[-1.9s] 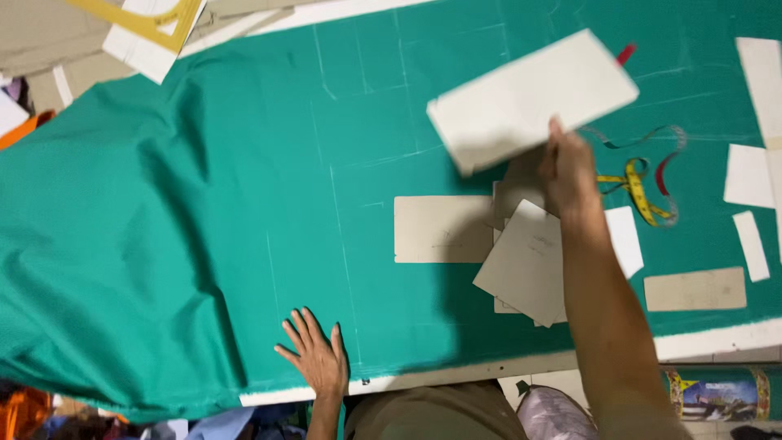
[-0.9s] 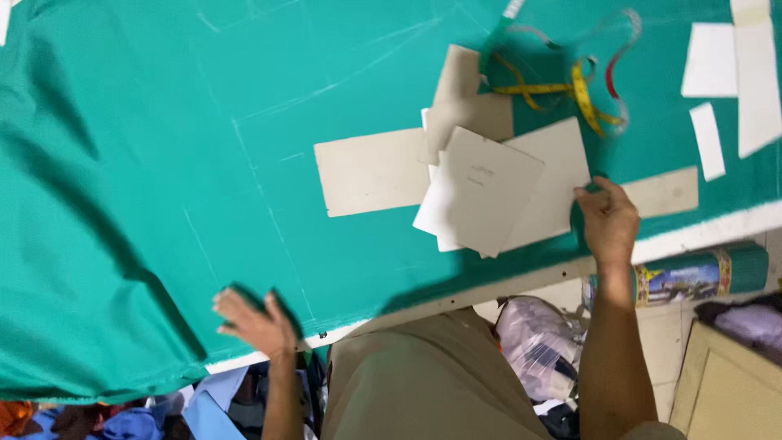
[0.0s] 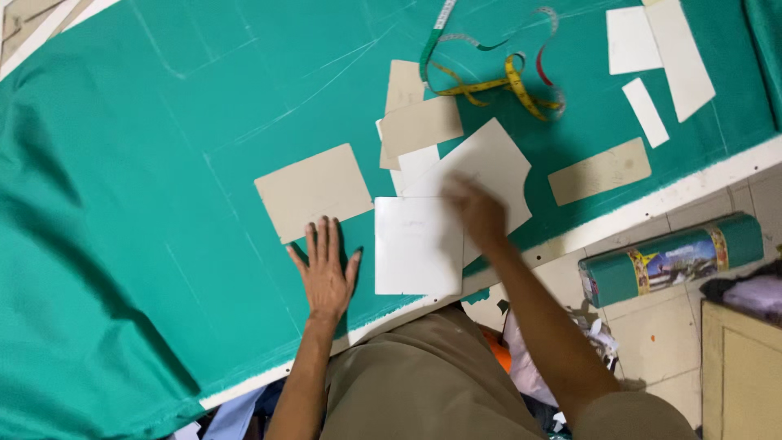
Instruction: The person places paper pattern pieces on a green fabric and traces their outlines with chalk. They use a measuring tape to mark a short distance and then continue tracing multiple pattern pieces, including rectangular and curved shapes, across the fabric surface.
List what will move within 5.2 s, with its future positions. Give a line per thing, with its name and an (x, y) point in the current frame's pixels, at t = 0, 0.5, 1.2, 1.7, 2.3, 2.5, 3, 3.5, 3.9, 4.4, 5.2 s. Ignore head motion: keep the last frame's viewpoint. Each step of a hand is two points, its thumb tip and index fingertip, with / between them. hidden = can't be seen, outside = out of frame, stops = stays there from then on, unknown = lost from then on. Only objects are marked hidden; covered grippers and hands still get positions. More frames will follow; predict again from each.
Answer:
small white square pattern piece: (634, 40) (634, 40) (576, 58) (412, 119) (199, 199) (198, 195) (200, 194) (201, 193) (203, 191) (211, 185) (217, 190)
white tailor's chalk: hidden hidden hidden hidden hidden (251, 141) (249, 136) (232, 124) (157, 132) (154, 234) hidden
left hand: (361, 253)/(335, 223) (345, 258)/(320, 229) (279, 246)/(243, 232) (218, 277)/(184, 282) (213, 207)/(190, 190) (210, 205)/(186, 187) (210, 207)/(188, 187) (209, 206)/(187, 187) (205, 204)/(181, 185) (205, 204)/(200, 199) (210, 202)/(182, 183)
right hand: (450, 195)/(459, 176) (600, 110)/(628, 103) (571, 69)/(606, 76) unknown

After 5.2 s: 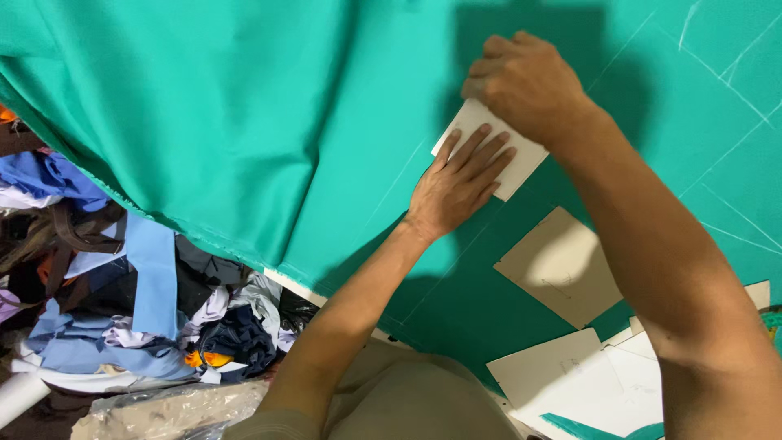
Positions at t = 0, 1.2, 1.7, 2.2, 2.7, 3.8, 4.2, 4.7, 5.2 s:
small white square pattern piece: (491, 145) (494, 140) (475, 191) (484, 223) (552, 393) (582, 383) stops
large white pattern piece with curved cutout: (635, 379) (635, 379) (635, 379) (635, 379) (635, 379) (635, 379) (635, 379) outside outside
white tailor's chalk: hidden (553, 127) (696, 313) (677, 421) hidden hidden hidden hidden hidden
large green fabric: (556, 181) (556, 181) (556, 181) (556, 181) (556, 181) (542, 214) (560, 194) stops
left hand: (498, 186)/(513, 149) (496, 185)/(517, 150) (474, 231)/(495, 193) (461, 245)/(508, 230) (515, 388)/(568, 404) (450, 341)/(446, 306) (402, 303)/(379, 267) (460, 216)/(469, 179) outside
right hand: (486, 91)/(482, 93) (559, 128)/(564, 135) (696, 318)/(701, 308) (678, 430)/(681, 419) outside outside outside (621, 422)/(624, 433) outside

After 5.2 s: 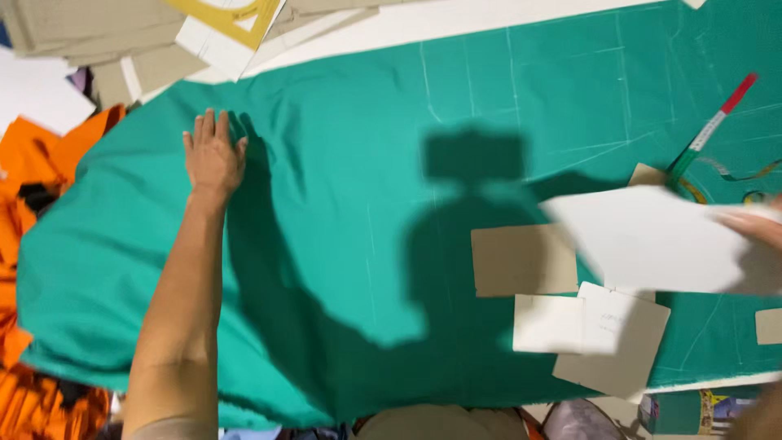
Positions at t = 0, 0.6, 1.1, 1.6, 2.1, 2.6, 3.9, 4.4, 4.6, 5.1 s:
large white pattern piece with curved cutout: (666, 241) (475, 160) (381, 154) (359, 120) (369, 113) (369, 105) (373, 106) (373, 106) (375, 108) (373, 121)
large green fabric: (440, 220) (433, 240) (414, 231) (426, 197) stops
left hand: (249, 145)/(228, 116) (251, 110)/(238, 87) (230, 93)/(229, 86) (333, 123)/(323, 84) (343, 119)/(332, 77) (346, 118)/(332, 72) (347, 117)/(334, 67) (349, 120)/(335, 70) (348, 121)/(336, 72) (402, 136)/(392, 95)
right hand: (678, 225)/(692, 219) (479, 159)/(487, 149) (394, 148)/(387, 132) (404, 87)/(393, 68) (431, 70)/(426, 53) (414, 95)/(404, 80) (413, 101)/(412, 79) (412, 105)/(412, 78) (414, 108)/(414, 81) (415, 114)/(419, 89)

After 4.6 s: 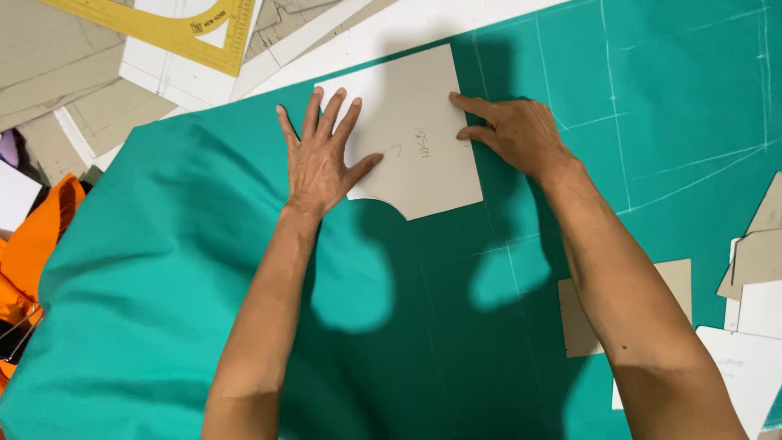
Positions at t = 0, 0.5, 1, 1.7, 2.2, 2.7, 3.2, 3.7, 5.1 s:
large white pattern piece with curved cutout: (403, 131) (399, 146) (391, 146) (389, 157) (391, 160) (400, 161) (409, 168) (407, 165) (443, 160)
white tailor's chalk: hidden hidden (475, 72) (440, 69) (462, 165) (452, 231) (407, 257) (511, 228) (359, 230)
left hand: (378, 161)/(357, 102) (447, 173)/(431, 124) (449, 189)/(427, 115) (445, 203)/(429, 108) (447, 204)/(431, 111) (438, 219)/(441, 113) (444, 222)/(449, 114) (447, 219)/(450, 112) (390, 204)/(416, 150)
right hand: (461, 137)/(457, 100) (462, 143)/(462, 108) (479, 73)/(485, 67) (440, 68)/(450, 75) (462, 167)/(472, 172) (458, 235)/(459, 227) (418, 262)/(414, 257) (525, 238)/(519, 233) (367, 230)/(368, 231)

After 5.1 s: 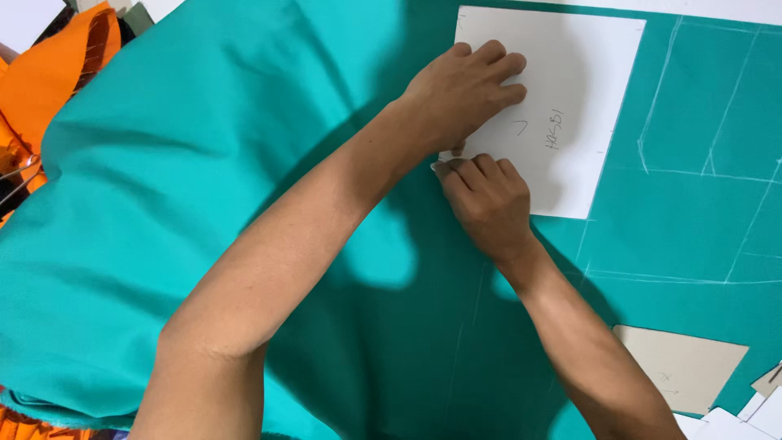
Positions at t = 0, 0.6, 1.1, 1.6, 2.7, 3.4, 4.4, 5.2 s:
white tailor's chalk: (435, 166) (484, 191) (480, 182) (515, 206) (459, 174) (487, 73) (437, 169) hidden
left hand: (454, 144)/(513, 90) (456, 149)/(516, 87) (456, 151)/(513, 90) (454, 152)/(512, 91) (456, 143)/(510, 85) (520, 127)/(520, 102) (528, 120)/(505, 84) (532, 129)/(530, 81)
right hand: (444, 169)/(447, 171) (488, 200)/(492, 200) (483, 188)/(488, 190) (511, 209)/(519, 213) (463, 181)/(471, 192) (507, 81)/(494, 69) (443, 145)/(444, 149) unknown

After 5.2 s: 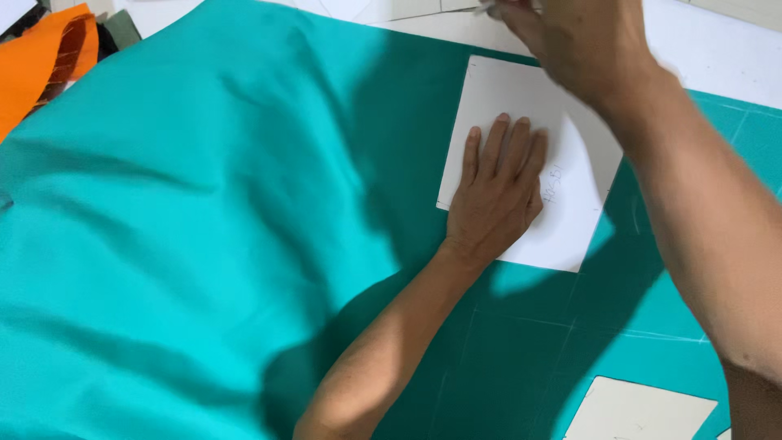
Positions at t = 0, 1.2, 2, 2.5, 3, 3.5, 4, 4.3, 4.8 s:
large white pattern piece with curved cutout: (538, 164) (519, 165) (504, 310) (711, 311) outside outside outside stops
left hand: (535, 182)/(540, 138) (525, 183)/(549, 139) (524, 362)/(520, 325) (548, 390)/(541, 353) (551, 371)/(550, 347) (523, 369)/(517, 341) (551, 351)/(539, 312) (560, 336)/(546, 295) (448, 381)/(418, 352)

